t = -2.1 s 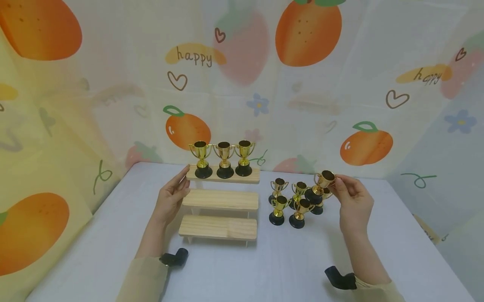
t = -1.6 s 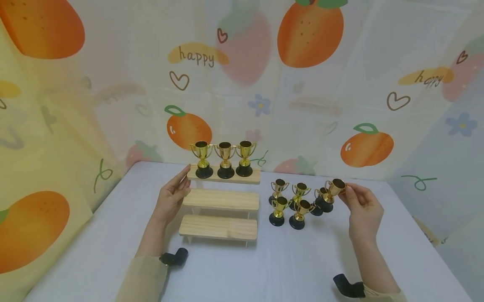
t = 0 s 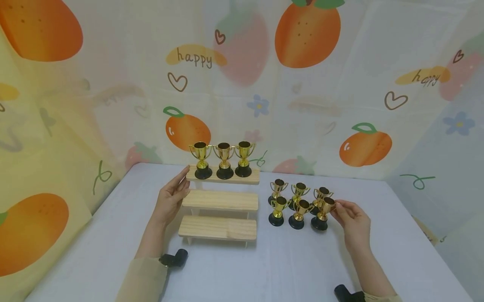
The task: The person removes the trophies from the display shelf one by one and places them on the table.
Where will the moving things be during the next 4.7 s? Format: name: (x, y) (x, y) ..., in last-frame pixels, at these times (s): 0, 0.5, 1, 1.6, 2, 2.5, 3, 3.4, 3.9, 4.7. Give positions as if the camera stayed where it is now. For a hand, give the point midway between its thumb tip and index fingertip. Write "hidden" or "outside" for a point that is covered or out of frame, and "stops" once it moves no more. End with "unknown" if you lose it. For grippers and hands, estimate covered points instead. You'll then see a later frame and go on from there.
right hand: (329, 202) (328, 203) (327, 204) (328, 206) (328, 207) (328, 206) (328, 206) (329, 203) (335, 190) (292, 166)

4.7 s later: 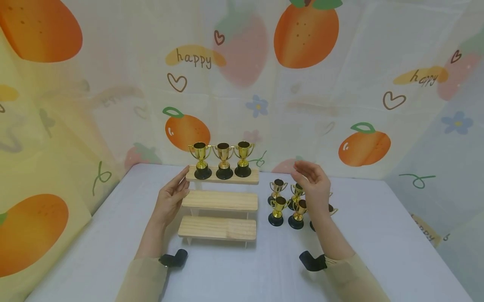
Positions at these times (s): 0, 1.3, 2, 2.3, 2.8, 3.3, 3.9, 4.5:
small yellow-gold trophy: (244, 159) (244, 159) (243, 159) (243, 159) (245, 159) (254, 160) (264, 170) (273, 181)
right hand: (291, 166) (243, 149) (241, 147) (240, 147) (243, 147) (253, 149) (265, 159) (273, 171)

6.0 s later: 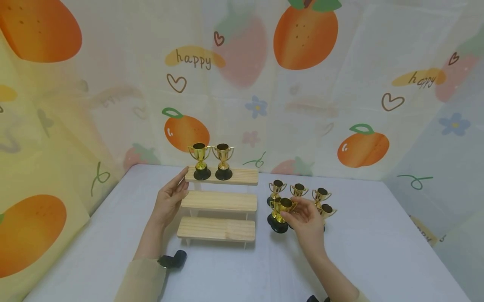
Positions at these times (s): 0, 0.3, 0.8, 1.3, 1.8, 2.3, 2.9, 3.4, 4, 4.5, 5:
small yellow-gold trophy: (283, 216) (283, 219) (280, 225) (279, 229) (278, 232) stops
right hand: (281, 206) (281, 209) (276, 215) (275, 219) (274, 221) (274, 223) (274, 224) (272, 219) (271, 210) (263, 195) (244, 172)

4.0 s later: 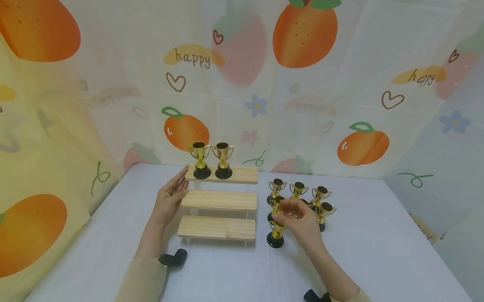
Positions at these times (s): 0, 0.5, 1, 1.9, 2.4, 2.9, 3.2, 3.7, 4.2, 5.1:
small rose-gold trophy: (223, 160) (223, 160) (223, 160) (223, 160) (223, 161) (223, 160) (223, 161) (225, 161) (232, 168) (263, 182)
right hand: (271, 208) (262, 194) (244, 171) (224, 150) (217, 148) (217, 147) (217, 148) (218, 148) (226, 155) (258, 170)

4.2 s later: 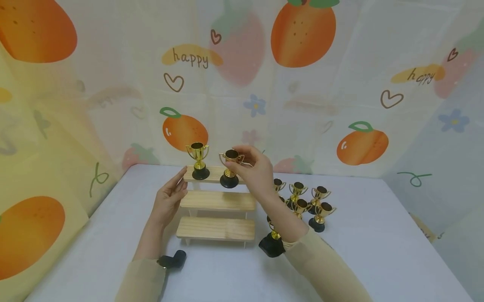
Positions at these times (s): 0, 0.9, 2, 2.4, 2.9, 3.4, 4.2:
small rose-gold trophy: (231, 169) (261, 183) (294, 199) (304, 205) (307, 218) (304, 226) (300, 234)
right hand: (225, 156) (257, 171) (293, 187) (303, 194) (306, 207) (303, 213) (297, 222)

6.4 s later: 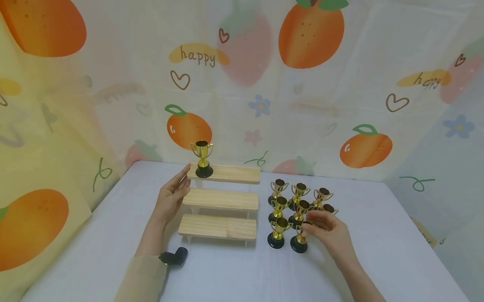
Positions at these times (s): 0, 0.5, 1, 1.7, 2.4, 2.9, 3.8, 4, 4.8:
small yellow-gold trophy: (203, 159) (203, 159) (203, 159) (203, 159) (203, 159) (203, 159) (203, 159) (203, 159) (217, 164)
right hand: (300, 217) (297, 202) (273, 183) (230, 164) (202, 147) (199, 145) (198, 146) (199, 145) (213, 151)

